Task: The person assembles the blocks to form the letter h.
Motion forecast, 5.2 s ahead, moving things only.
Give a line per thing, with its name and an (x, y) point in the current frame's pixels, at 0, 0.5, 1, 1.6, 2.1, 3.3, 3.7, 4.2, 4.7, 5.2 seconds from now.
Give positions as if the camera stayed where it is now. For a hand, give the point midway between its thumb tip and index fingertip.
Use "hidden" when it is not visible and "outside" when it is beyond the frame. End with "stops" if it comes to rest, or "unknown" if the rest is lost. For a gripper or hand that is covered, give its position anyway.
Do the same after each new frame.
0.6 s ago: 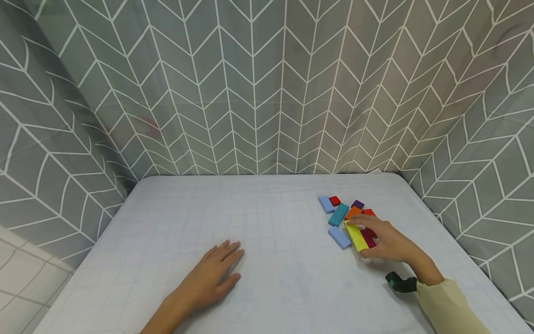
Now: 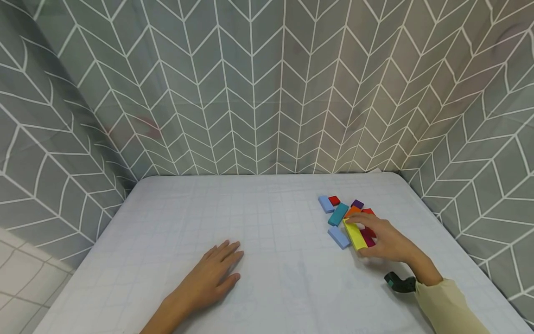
long yellow block: (355, 235) (350, 233) (342, 233) (331, 233) (324, 238) (301, 249) (291, 256) (283, 261) (277, 264) (275, 266)
right hand: (353, 240) (348, 238) (338, 238) (328, 238) (319, 244) (295, 255) (284, 261) (275, 266) (270, 270) (267, 273)

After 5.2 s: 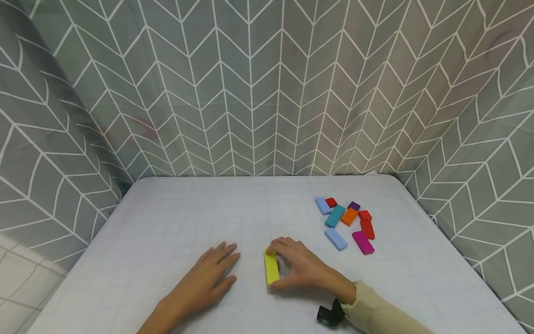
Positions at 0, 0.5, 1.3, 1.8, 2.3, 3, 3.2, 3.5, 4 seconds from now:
left hand: (236, 270) (237, 271) (237, 270) (248, 277) (262, 286) unknown
right hand: (264, 274) (263, 277) (265, 276) (291, 261) (311, 245) (323, 245) (324, 246) (327, 245) (332, 246)

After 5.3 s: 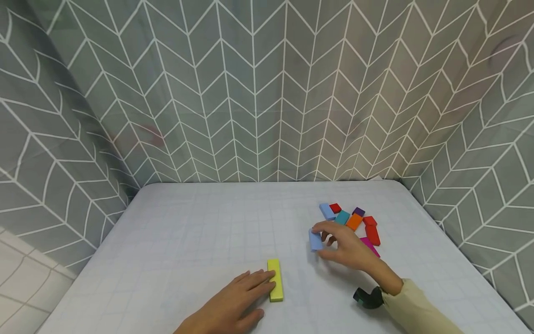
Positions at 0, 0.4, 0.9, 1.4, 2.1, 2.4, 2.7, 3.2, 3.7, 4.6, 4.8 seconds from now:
light blue block: (315, 240) (298, 239) (281, 240) (273, 245) stops
right hand: (313, 245) (295, 242) (277, 244) (270, 249) (267, 251) (268, 252) (271, 250) (288, 244) (308, 242) (336, 225) (338, 225)

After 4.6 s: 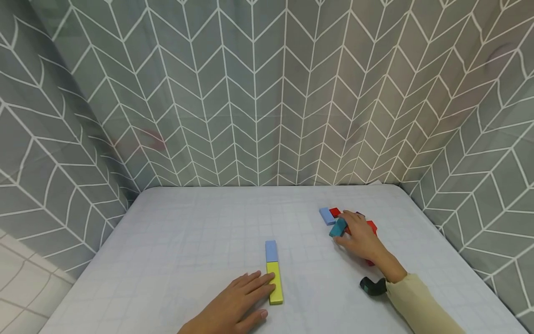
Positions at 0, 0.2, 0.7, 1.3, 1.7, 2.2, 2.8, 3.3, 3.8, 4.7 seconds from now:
teal block: (338, 228) (338, 228) (338, 228) (339, 229) (340, 229) (339, 228) (335, 228) (327, 226) (315, 226) (291, 224)
right hand: (336, 229) (338, 229) (337, 231) (339, 231) (339, 231) (339, 230) (334, 230) (326, 228) (313, 230) (288, 228)

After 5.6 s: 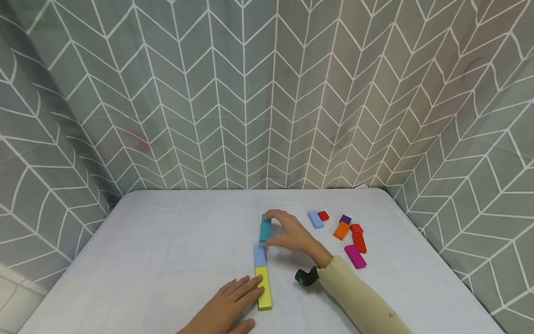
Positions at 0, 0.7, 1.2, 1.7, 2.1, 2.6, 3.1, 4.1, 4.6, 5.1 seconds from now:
right hand: (262, 233) (256, 233) (254, 234) (253, 235) (254, 237) (254, 237) (254, 236) (254, 236) (255, 236) (284, 220)

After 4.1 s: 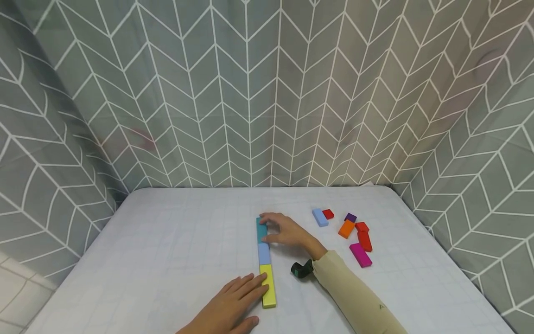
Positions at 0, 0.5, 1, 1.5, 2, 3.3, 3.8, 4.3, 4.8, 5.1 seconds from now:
light blue block: (320, 217) (320, 217) (320, 217) (320, 217) (320, 217) (293, 211) (279, 205) (273, 204) (265, 205) (260, 208)
right hand: (258, 234) (259, 234) (288, 218) (311, 216) (317, 219) (289, 213) (275, 207) (269, 206) (260, 207) (256, 208)

